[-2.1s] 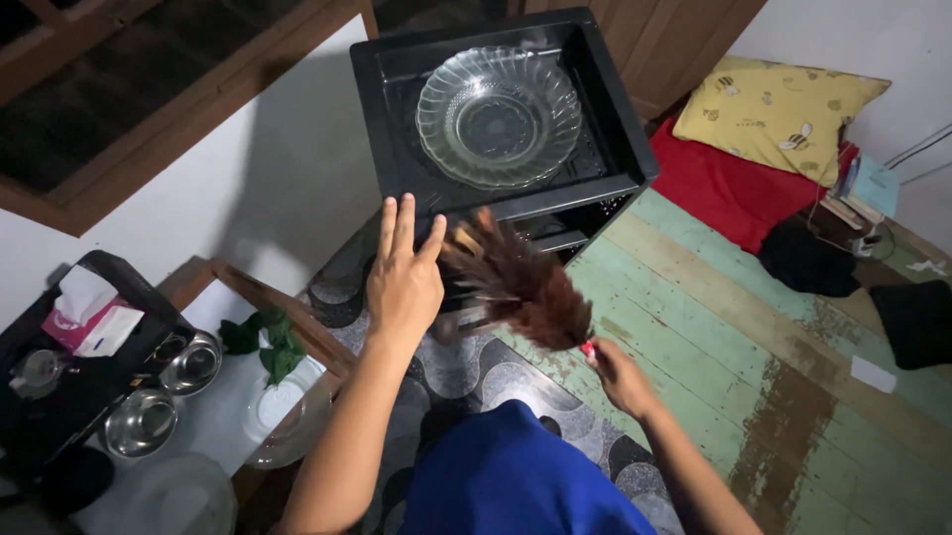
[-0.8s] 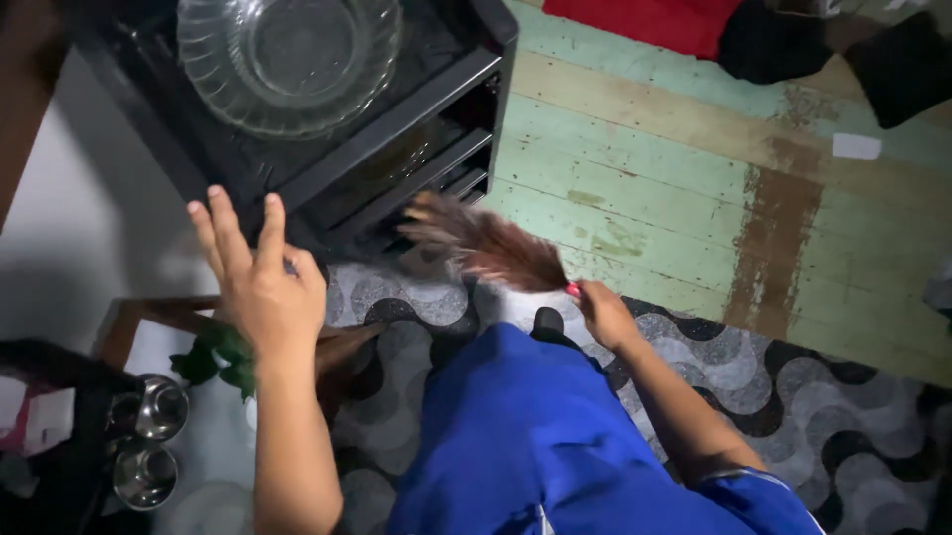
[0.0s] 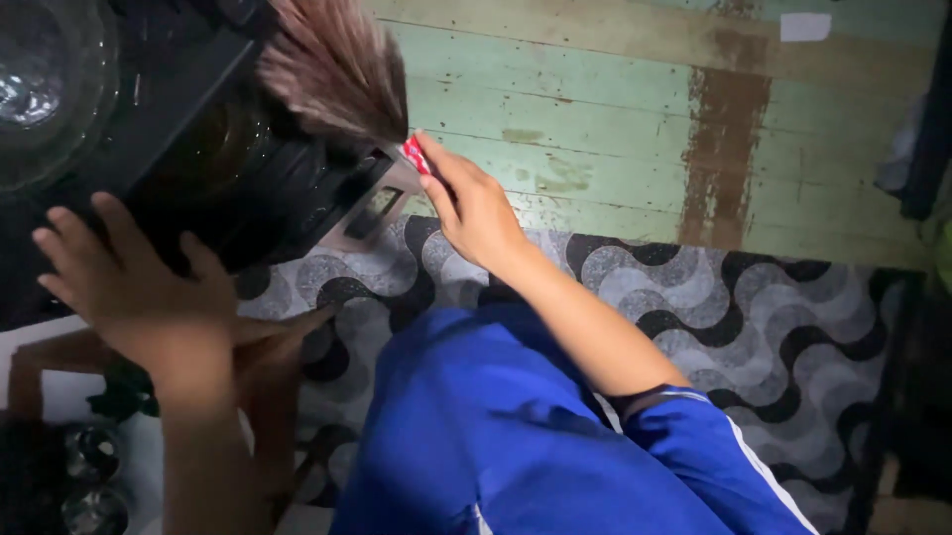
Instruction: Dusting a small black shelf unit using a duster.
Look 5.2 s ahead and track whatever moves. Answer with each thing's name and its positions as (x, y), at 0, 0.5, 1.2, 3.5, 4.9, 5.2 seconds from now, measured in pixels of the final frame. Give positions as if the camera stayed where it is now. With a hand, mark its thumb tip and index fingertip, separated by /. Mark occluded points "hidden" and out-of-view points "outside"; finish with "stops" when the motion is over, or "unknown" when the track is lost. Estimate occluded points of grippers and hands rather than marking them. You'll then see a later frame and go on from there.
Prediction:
brown feather duster with red handle: (345, 77) (365, 105) (393, 147) outside (206, 297) outside
left hand: (175, 239)/(99, 199) (162, 247)/(66, 193) (162, 263)/(65, 197) outside (263, 316)/(257, 305) (79, 366)/(37, 333)
right hand: (424, 181)/(419, 135) (425, 162)/(410, 142) (421, 176)/(425, 170) (137, 286)/(93, 231) (161, 299)/(42, 263) (173, 294)/(56, 273)

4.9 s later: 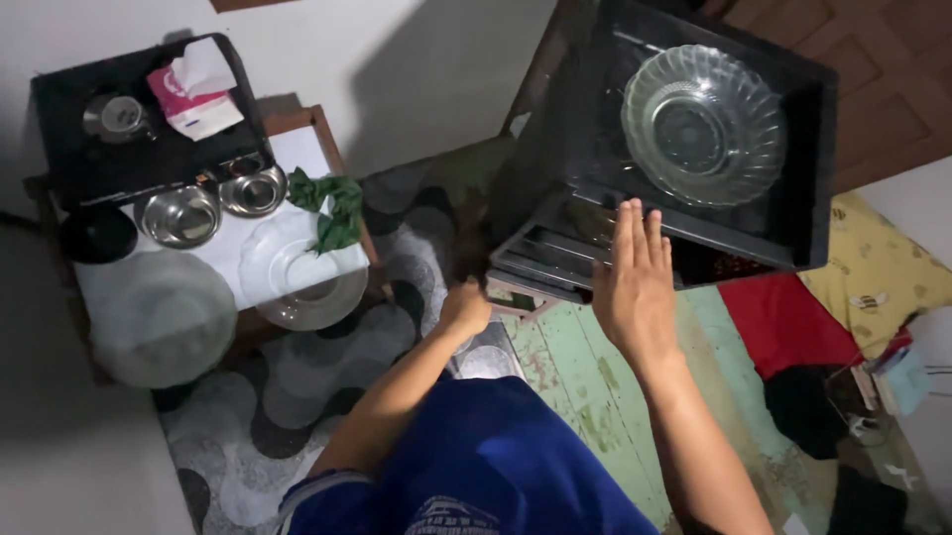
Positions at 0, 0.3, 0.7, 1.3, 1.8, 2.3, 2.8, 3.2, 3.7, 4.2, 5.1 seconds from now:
brown feather duster with red handle: (470, 242) (537, 110) (467, 257) (604, 95) (620, 134) (772, 148) (748, 123) (632, 121) (617, 112) (673, 118) (763, 138)
left hand: (482, 291)/(477, 278) (522, 236)/(522, 198) (471, 303)/(471, 297) (544, 237)/(550, 179) (573, 260)/(591, 238) (540, 206)/(565, 162) (530, 206)/(565, 163) (526, 207)/(565, 162) (524, 210)/(565, 164) stops
right hand: (599, 266)/(624, 206) (597, 268)/(618, 214) (601, 270)/(618, 213) (592, 273)/(597, 216) (605, 281)/(622, 246) (699, 284)/(729, 241) (693, 255)/(719, 216) (653, 263)/(671, 219) (642, 270)/(661, 221) (663, 278)/(686, 229) (708, 269)/(735, 231)

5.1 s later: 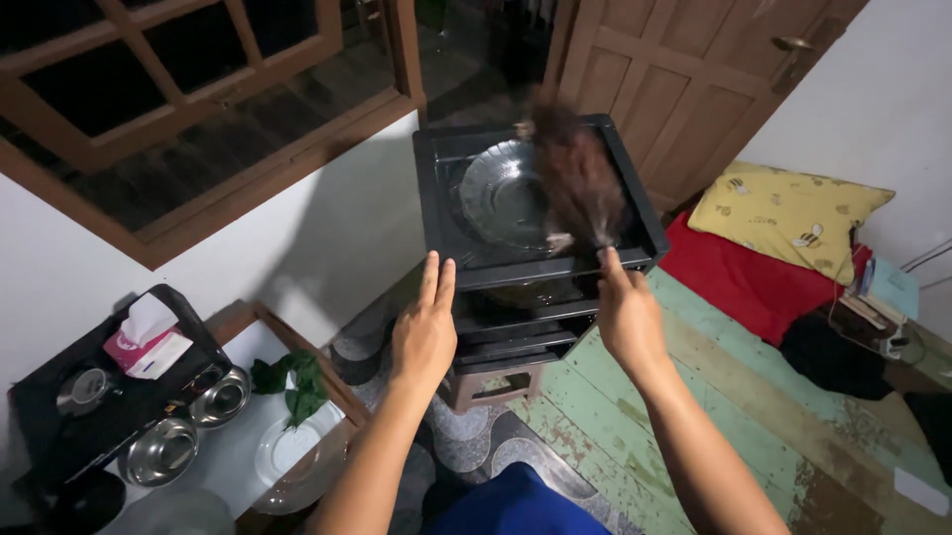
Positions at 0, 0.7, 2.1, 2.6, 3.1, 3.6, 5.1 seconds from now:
brown feather duster with red handle: (580, 181) (577, 196) (562, 208) (529, 340) (506, 319) (550, 314) (593, 365)
right hand: (603, 288)/(604, 252) (601, 316)/(604, 271) (599, 320)/(598, 280) (608, 419)/(607, 391) (528, 374)/(528, 352) (566, 367)/(572, 350) (595, 428)/(604, 403)

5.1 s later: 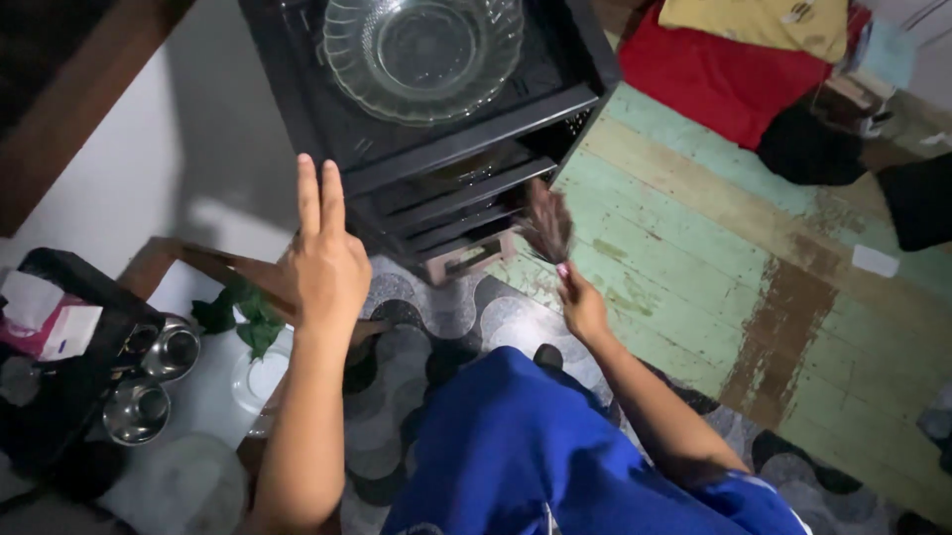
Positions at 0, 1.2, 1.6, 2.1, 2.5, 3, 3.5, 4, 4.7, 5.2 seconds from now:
brown feather duster with red handle: (547, 226) (613, 144) (617, 112) (600, 198) (590, 54) (550, 12) (487, 16) (451, 59) (513, 51) (529, 76)
left hand: (336, 237)/(332, 164) (493, 210)/(483, 146) (498, 214)/(482, 152) (499, 228)/(479, 158) (492, 238)/(467, 165) (400, 288)/(367, 225) (368, 273)/(320, 202) (365, 269)/(317, 195) (428, 283)/(393, 214) (455, 324)/(418, 269)
right hand: (555, 290)/(563, 263) (628, 230)/(630, 196) (634, 217)/(635, 184) (633, 241)/(624, 231) (662, 207)/(656, 157) (599, 161)/(594, 108) (554, 159)/(541, 106) (533, 178)/(518, 127) (568, 195)/(559, 142) (588, 201)/(575, 152)

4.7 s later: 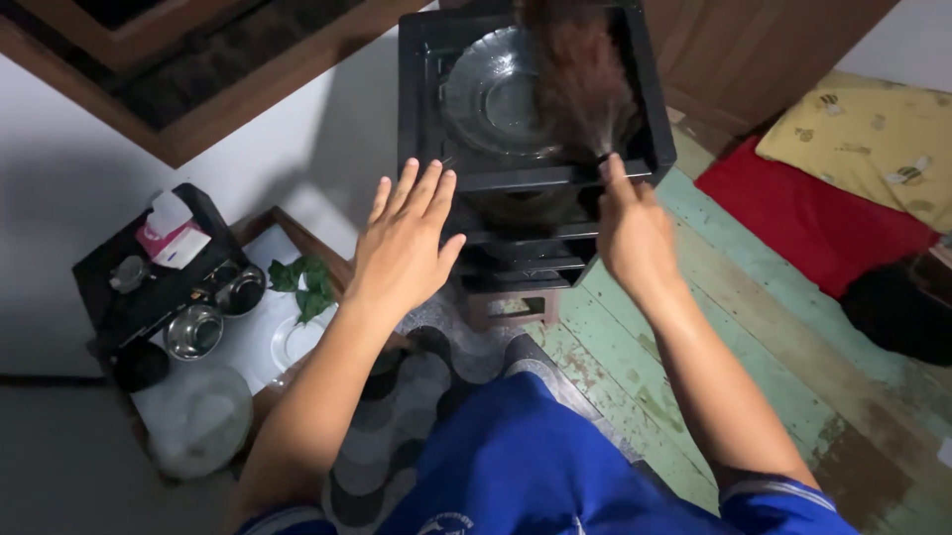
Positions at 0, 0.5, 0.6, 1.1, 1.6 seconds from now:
brown feather duster with red handle: (580, 74) (591, 100) (577, 115) (442, 252) (357, 262)
left hand: (460, 243)/(449, 176) (473, 292)/(456, 233) (479, 307)/(460, 251) (522, 369)/(512, 344) (455, 328)/(442, 321)
right hand: (603, 206)/(605, 159) (621, 220)/(619, 174) (620, 236)/(620, 190) (527, 363)/(517, 325) (451, 342)/(448, 323)

